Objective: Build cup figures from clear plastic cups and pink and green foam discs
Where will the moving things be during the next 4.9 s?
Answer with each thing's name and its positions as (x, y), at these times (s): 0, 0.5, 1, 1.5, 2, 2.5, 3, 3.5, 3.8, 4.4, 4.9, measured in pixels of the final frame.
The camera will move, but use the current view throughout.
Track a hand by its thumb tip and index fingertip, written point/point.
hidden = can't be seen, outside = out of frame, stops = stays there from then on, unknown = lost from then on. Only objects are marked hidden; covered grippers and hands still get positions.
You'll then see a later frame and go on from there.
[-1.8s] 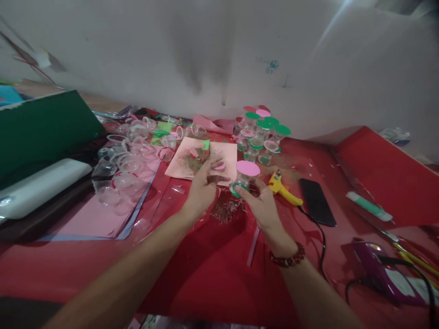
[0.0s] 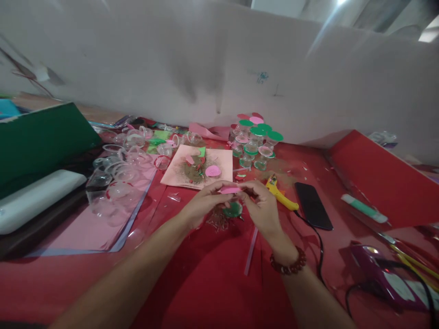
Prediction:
left hand: (236, 196)/(238, 188) (235, 195)/(235, 182) (233, 193)/(230, 183) (237, 200)/(235, 190) (231, 192)/(235, 197) (233, 189)/(226, 197) (231, 188)/(225, 195) (234, 199)/(231, 207) (235, 200)/(230, 207) (237, 200)/(235, 209) (237, 203)/(237, 210)
right hand: (238, 191)/(236, 187) (240, 188)/(240, 185) (241, 189)/(238, 188) (239, 195)/(241, 190) (238, 194)/(234, 189) (237, 193)/(233, 190) (247, 186)/(240, 183) (242, 192)/(239, 186) (250, 200)/(238, 184) (245, 196)/(242, 198) (248, 202)/(248, 206)

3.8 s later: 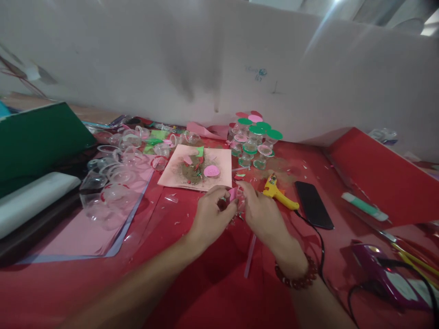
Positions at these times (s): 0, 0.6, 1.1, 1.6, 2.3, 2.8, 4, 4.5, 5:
left hand: (235, 201)/(229, 208) (236, 202)/(234, 210) (236, 204)/(237, 211) (235, 202)/(233, 210) (234, 198)/(228, 206) (230, 197)/(224, 204) (226, 191)/(222, 199) (229, 186)/(230, 194) (227, 195)/(239, 194)
right hand: (250, 201)/(237, 184) (245, 197)/(242, 199) (247, 202)/(248, 207) (247, 202)/(244, 206) (246, 195)/(247, 202) (246, 198)/(244, 202) (240, 201)/(233, 196) (237, 201)/(231, 206) (241, 202)/(232, 207)

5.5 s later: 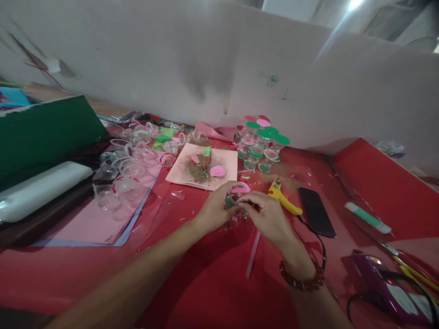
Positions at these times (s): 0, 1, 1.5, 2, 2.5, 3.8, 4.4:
left hand: (244, 207)/(245, 188) (242, 207)/(244, 189) (237, 207)/(246, 194) (237, 208)/(246, 192) (238, 207)/(245, 192) (238, 206)/(247, 192) (240, 211)/(248, 201)
right hand: (241, 202)/(235, 204) (244, 200)/(239, 203) (239, 200)/(237, 204) (236, 207)/(236, 209) (239, 202)/(238, 207) (237, 205)/(239, 211) (243, 196)/(243, 200)

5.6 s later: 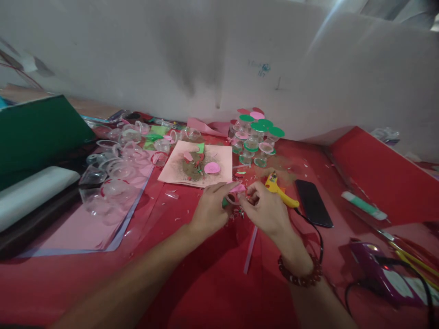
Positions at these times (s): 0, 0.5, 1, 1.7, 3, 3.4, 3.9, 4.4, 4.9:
right hand: (240, 196)/(247, 197) (247, 193)/(246, 199) (249, 194)/(242, 194) (241, 200)/(232, 198) (238, 198)/(232, 198) (250, 184)/(246, 185) (242, 194)/(236, 192) (248, 196)/(233, 194) (248, 190)/(239, 188)

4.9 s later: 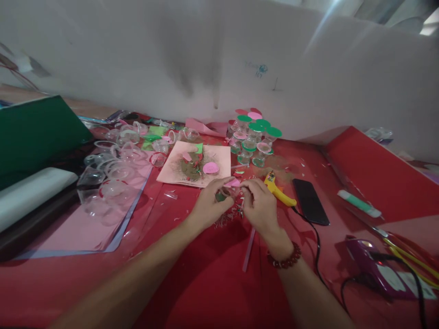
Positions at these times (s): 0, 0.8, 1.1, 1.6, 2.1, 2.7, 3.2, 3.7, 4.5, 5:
yellow hot glue gun: (275, 187) (275, 187) (275, 187) (270, 185) (271, 187) (295, 170) (273, 184) (272, 188) stops
left hand: (232, 197)/(234, 179) (228, 201)/(225, 171) (232, 206)/(223, 171) (235, 209)/(220, 170) (230, 189)/(229, 180) (224, 182)/(226, 185) (220, 179)/(223, 189) (220, 180)/(221, 192) stops
right hand: (246, 189)/(238, 188) (246, 183)/(242, 193) (244, 185)/(245, 196) (271, 190)/(270, 182) (274, 196)/(278, 187) (280, 174)/(284, 178) (265, 187)/(258, 190) (269, 196)/(263, 204) (262, 197)/(265, 210) (263, 198)/(267, 210)

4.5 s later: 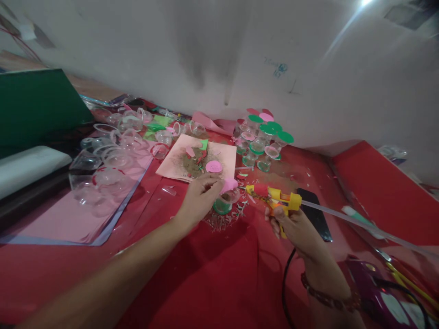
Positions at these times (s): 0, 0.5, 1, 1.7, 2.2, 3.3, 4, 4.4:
yellow hot glue gun: (279, 197) (280, 198) (281, 198) (281, 199) (280, 199) (283, 202) (282, 205) (281, 207)
right hand: (268, 206)/(268, 219) (269, 207)/(271, 219) (269, 206)/(272, 218) (269, 207)/(272, 218) (269, 207)/(272, 220) (270, 213)/(278, 223) (268, 217)/(277, 226) (266, 220)/(277, 227)

